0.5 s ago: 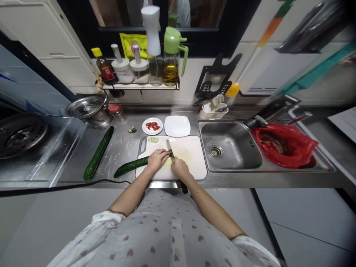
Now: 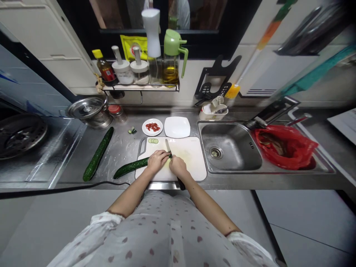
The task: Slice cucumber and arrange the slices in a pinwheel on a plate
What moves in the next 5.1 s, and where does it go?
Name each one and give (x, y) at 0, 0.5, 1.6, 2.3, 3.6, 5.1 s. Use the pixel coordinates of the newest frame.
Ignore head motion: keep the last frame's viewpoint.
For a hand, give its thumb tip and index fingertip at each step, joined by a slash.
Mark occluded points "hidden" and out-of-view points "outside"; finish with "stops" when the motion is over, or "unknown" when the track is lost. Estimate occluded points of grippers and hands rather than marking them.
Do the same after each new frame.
black-handled kitchen knife: (172, 159) (173, 162) (172, 161) (172, 162) (173, 166) (186, 166)
right hand: (172, 160)/(172, 159) (174, 164)/(173, 162) (173, 162)/(172, 159) (173, 164)/(173, 162) (175, 168)/(174, 167) (187, 169)/(186, 168)

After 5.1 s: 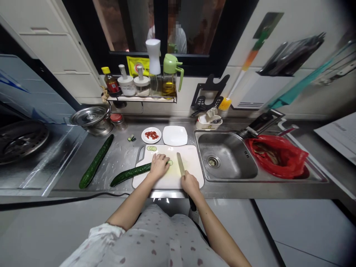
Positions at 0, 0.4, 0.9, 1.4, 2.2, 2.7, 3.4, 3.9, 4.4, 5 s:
black-handled kitchen knife: (183, 174) (183, 173) (183, 173) (183, 172) (183, 172) (183, 172) (183, 172) (183, 173) (177, 170) (172, 168)
thin cucumber slice: (171, 162) (171, 160) (171, 156) (156, 149) stops
left hand: (169, 163)/(170, 160) (170, 161)/(171, 162) (173, 156)/(172, 157) (156, 148)/(155, 149) (154, 150)/(155, 148) (154, 150)/(156, 148) (153, 157)/(153, 154) (162, 163)/(163, 160) (165, 163)/(166, 160) (165, 163)/(166, 160)
right hand: (184, 176)/(183, 176) (184, 176)/(184, 175) (184, 176)/(183, 175) (184, 175)/(184, 175) (184, 175)/(183, 175) (184, 176)/(184, 175) (184, 175)/(183, 175) (184, 175)/(183, 175) (177, 171)/(177, 170) (173, 169)/(172, 169)

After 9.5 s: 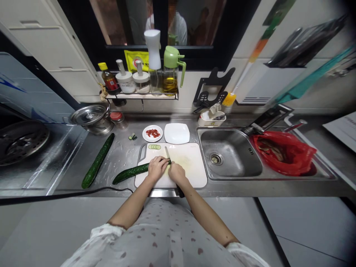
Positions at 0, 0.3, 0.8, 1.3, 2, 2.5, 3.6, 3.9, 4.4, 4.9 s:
black-handled kitchen knife: (171, 165) (171, 167) (170, 166) (172, 169) (170, 166) (172, 171) (172, 172) (178, 170) (182, 167) (184, 170)
left hand: (168, 162)/(169, 160) (167, 162)/(169, 160) (167, 162)/(169, 160) (167, 162)/(169, 160) (167, 162)/(169, 160) (167, 162)/(169, 160) (167, 162)/(168, 160) (166, 160)/(166, 156) (168, 155)/(167, 151) (177, 163)/(175, 160)
right hand: (172, 167)/(171, 164) (173, 169)/(171, 167) (171, 167)/(171, 164) (173, 172)/(173, 171) (170, 166)/(170, 164) (174, 174)/(173, 173) (174, 174)/(174, 173) (180, 174)/(179, 172) (185, 172)/(184, 166) (184, 174)/(183, 164)

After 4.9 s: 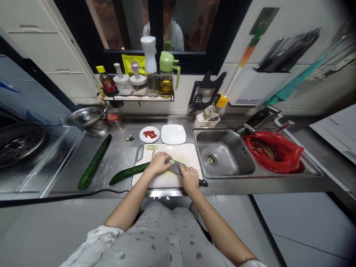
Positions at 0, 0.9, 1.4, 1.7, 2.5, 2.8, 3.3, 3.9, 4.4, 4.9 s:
black-handled kitchen knife: (180, 170) (186, 169) (186, 169) (187, 169) (185, 168) (184, 166) (178, 162) (171, 165) (171, 165) (171, 170)
thin cucumber slice: (172, 161) (157, 149) stops
left hand: (173, 162)/(172, 159) (155, 150)/(155, 148) (153, 148)/(155, 146) (155, 149)/(156, 146) (156, 154)/(156, 152) (160, 160)/(161, 158) (162, 161)/(163, 159) stops
right hand: (180, 174)/(179, 164) (189, 175)/(190, 167) (189, 174)/(189, 167) (189, 172)/(190, 167) (188, 172)/(188, 167) (186, 170)/(186, 167) (178, 166)/(179, 166) (172, 167)/(172, 166) (172, 168)/(171, 166) (173, 173)/(172, 172)

